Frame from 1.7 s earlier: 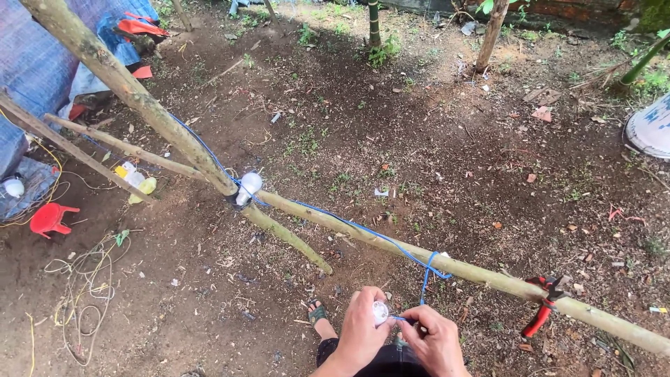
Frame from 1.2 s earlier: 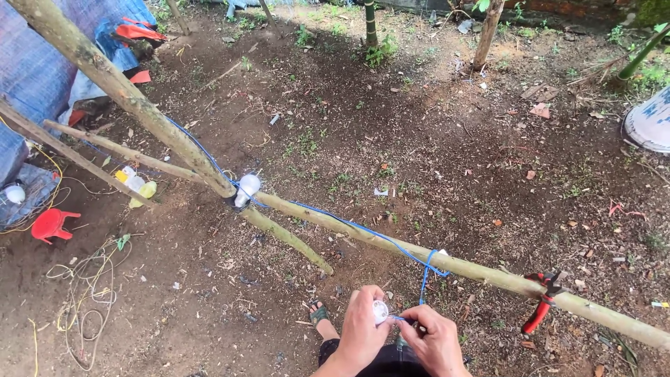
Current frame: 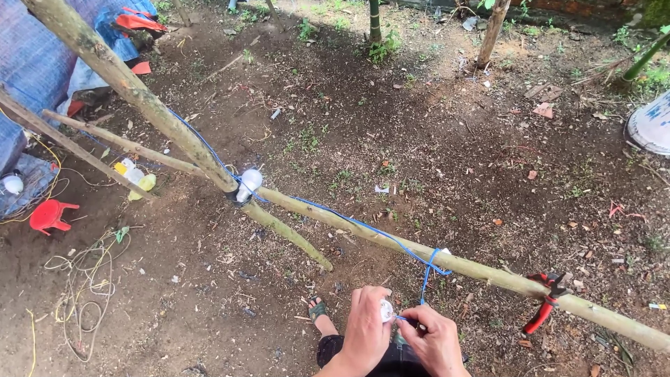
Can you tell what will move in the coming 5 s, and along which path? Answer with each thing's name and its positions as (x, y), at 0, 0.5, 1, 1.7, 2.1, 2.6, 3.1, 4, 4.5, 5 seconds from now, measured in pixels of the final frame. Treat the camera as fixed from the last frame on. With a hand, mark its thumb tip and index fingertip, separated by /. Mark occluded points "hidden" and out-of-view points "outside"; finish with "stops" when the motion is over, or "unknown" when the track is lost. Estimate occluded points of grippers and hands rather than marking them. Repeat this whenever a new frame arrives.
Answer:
black-handled screwdriver: (420, 328) (420, 326) (425, 323) (426, 326) (431, 325) (440, 329) (430, 315) (423, 309) (424, 305) (426, 303)
blue electrical wire: (429, 265) (428, 265) (428, 263) (429, 261) (426, 257) (424, 252) (422, 252) (418, 249) stops
left hand: (387, 316)/(386, 291) (393, 317)/(392, 298) (397, 321)/(398, 303) (400, 316)/(399, 301) (397, 308)/(397, 300) (393, 306)/(393, 298) (393, 305)/(392, 296) stops
right hand: (400, 322)/(401, 321) (400, 322)/(401, 321) (404, 318)/(404, 317) (406, 321)/(402, 310) (411, 324)/(413, 297) (431, 339)/(427, 310) (436, 321)/(428, 309) (430, 317)/(421, 303) (430, 316)/(427, 295) (440, 321)/(431, 295)

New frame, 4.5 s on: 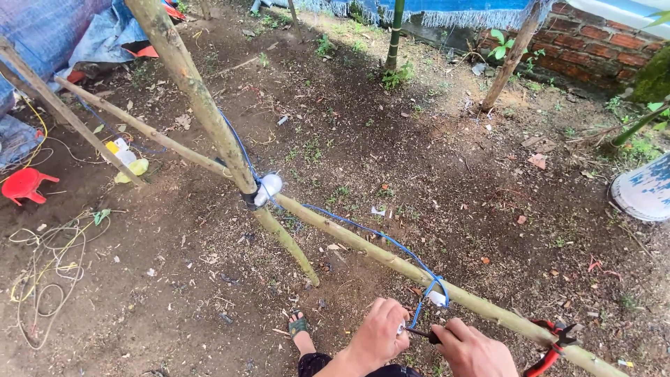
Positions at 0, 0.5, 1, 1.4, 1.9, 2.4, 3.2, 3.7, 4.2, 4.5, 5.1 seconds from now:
right hand: (435, 349)/(434, 327) (444, 355)/(438, 327) (439, 347)/(451, 342) (438, 346)/(452, 342) (448, 356)/(434, 327) (453, 339)/(449, 335) (437, 347)/(449, 341) (442, 348)/(441, 332) (445, 348)/(450, 338) (447, 347)/(442, 335) (433, 346)/(436, 335)

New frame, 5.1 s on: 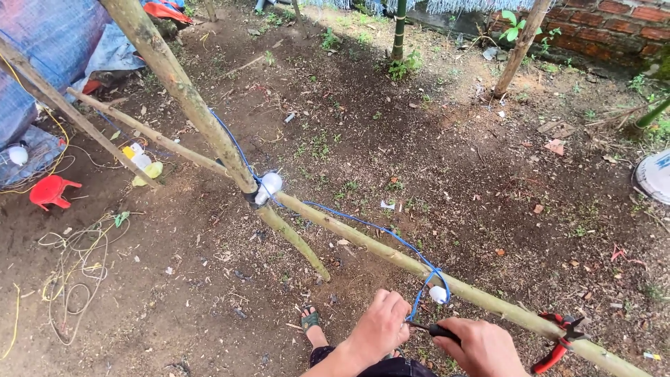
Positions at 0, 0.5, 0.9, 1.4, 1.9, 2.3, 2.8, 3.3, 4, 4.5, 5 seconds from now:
white lamp socket: (404, 322) (400, 316) (397, 313) (390, 316) (382, 313) (384, 315) (383, 318) (385, 315) (387, 311) (388, 264) (393, 239)
black-handled screwdriver: (435, 330) (431, 330) (430, 326) (427, 324) (428, 312) (425, 328) (421, 330) (425, 336) (427, 307) (434, 270) (438, 250)
blue electrical wire: (433, 270) (433, 270) (430, 270) (432, 269) (430, 268) (432, 268) (429, 266) (430, 264) (428, 254) (411, 231) (395, 220)
left hand: (405, 322)/(406, 310) (402, 318)/(402, 311) (401, 314)/(404, 305) (403, 323)/(402, 313) (389, 325)/(392, 296) (389, 316)/(393, 305) (386, 317)/(391, 310) (384, 325)/(396, 318) (404, 323)/(400, 310) (398, 275)/(395, 258) (404, 252)/(398, 232)
right hand: (436, 341)/(440, 331) (430, 337)/(433, 324) (430, 333)/(424, 333) (407, 324)/(404, 315) (430, 323)/(428, 304) (429, 340)/(429, 318) (424, 340)/(423, 319) (431, 346)/(429, 327) (408, 312)/(403, 302) (408, 273)/(407, 276) (413, 247)/(414, 252)

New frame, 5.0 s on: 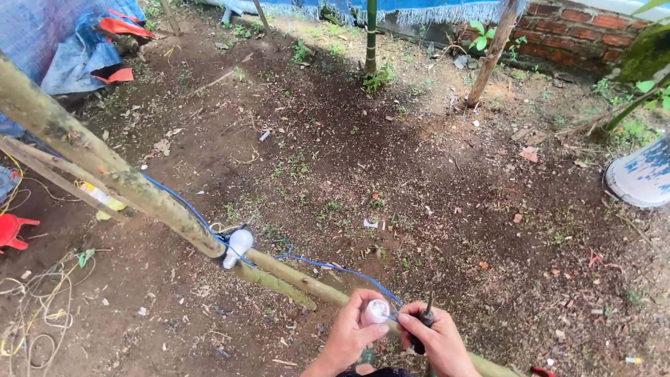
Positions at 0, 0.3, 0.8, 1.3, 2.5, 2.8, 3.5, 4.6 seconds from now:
white lamp socket: (376, 312) (395, 309) (391, 313) (380, 319) (380, 314) (381, 312) (384, 316) (392, 332)
black-handled screwdriver: (425, 319) (446, 312) (435, 301) (422, 306) (421, 309) (424, 312) (427, 319) hidden
left hand: (389, 329)/(381, 304) (412, 324)/(400, 298) (401, 328)/(398, 302) (370, 317)/(388, 305) (377, 291)/(388, 305) (376, 290)/(388, 305) (377, 294)/(389, 308) (384, 310)/(395, 325)
right hand: (398, 317)/(399, 322) (418, 310)/(420, 317) (409, 309)/(410, 311) (403, 311)/(399, 305) (408, 320)/(406, 305) (421, 323)/(417, 304) (417, 326)/(422, 316) (403, 342)/(412, 339)

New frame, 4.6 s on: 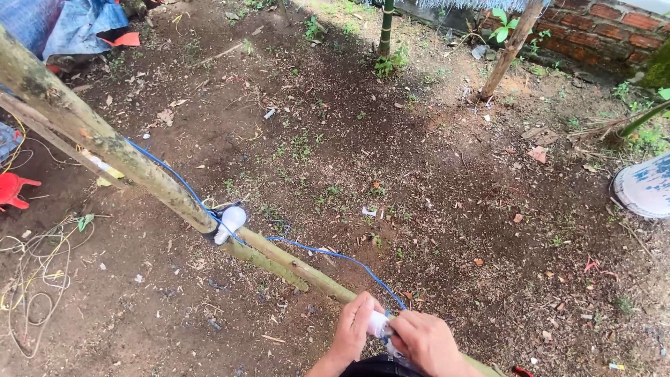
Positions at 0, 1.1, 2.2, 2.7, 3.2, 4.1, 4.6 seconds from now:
black-handled screwdriver: hidden (405, 327) (403, 327) (430, 322) (410, 307) (406, 305) (398, 299)
left hand: (372, 301)/(382, 317) (376, 321)/(384, 297) (388, 328)/(393, 305) (393, 329)/(386, 304) (400, 337)/(391, 311) (393, 341)/(390, 312) (381, 330)/(379, 305)
right hand: (388, 334)/(397, 332) (406, 339)/(404, 317) (403, 338)/(403, 322) (416, 333)/(423, 327) (393, 313)/(404, 318) (391, 315)/(395, 314) (382, 306)/(390, 305)

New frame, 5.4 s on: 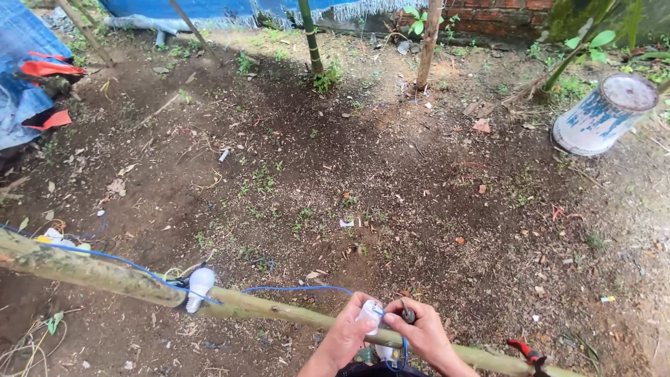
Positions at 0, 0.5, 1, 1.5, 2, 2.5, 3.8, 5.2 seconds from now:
white lamp socket: (370, 316) (384, 320) (366, 321) (375, 327) (378, 320) (361, 318) (357, 343) (361, 327)
black-handled screwdriver: (407, 314) (417, 313) (397, 310) (406, 312) (418, 314) (415, 320) (412, 319) (402, 342)
blue electrical wire: (340, 290) (319, 288) (295, 287) (321, 287) (329, 288) (332, 286) (334, 292) (335, 286)
left hand: (377, 321)/(374, 306) (376, 315)/(374, 287) (366, 303)/(360, 306) (368, 311)/(365, 314) (383, 329)/(372, 291) (376, 331)/(369, 306) (379, 358)/(358, 330) (354, 296)/(368, 315)
right hand: (385, 317)/(386, 319) (394, 316)/(393, 316) (376, 314)/(376, 311) (384, 318)/(385, 316) (392, 321)/(394, 322) (389, 318)/(388, 321) (388, 313)/(388, 319) (381, 335)/(380, 327)

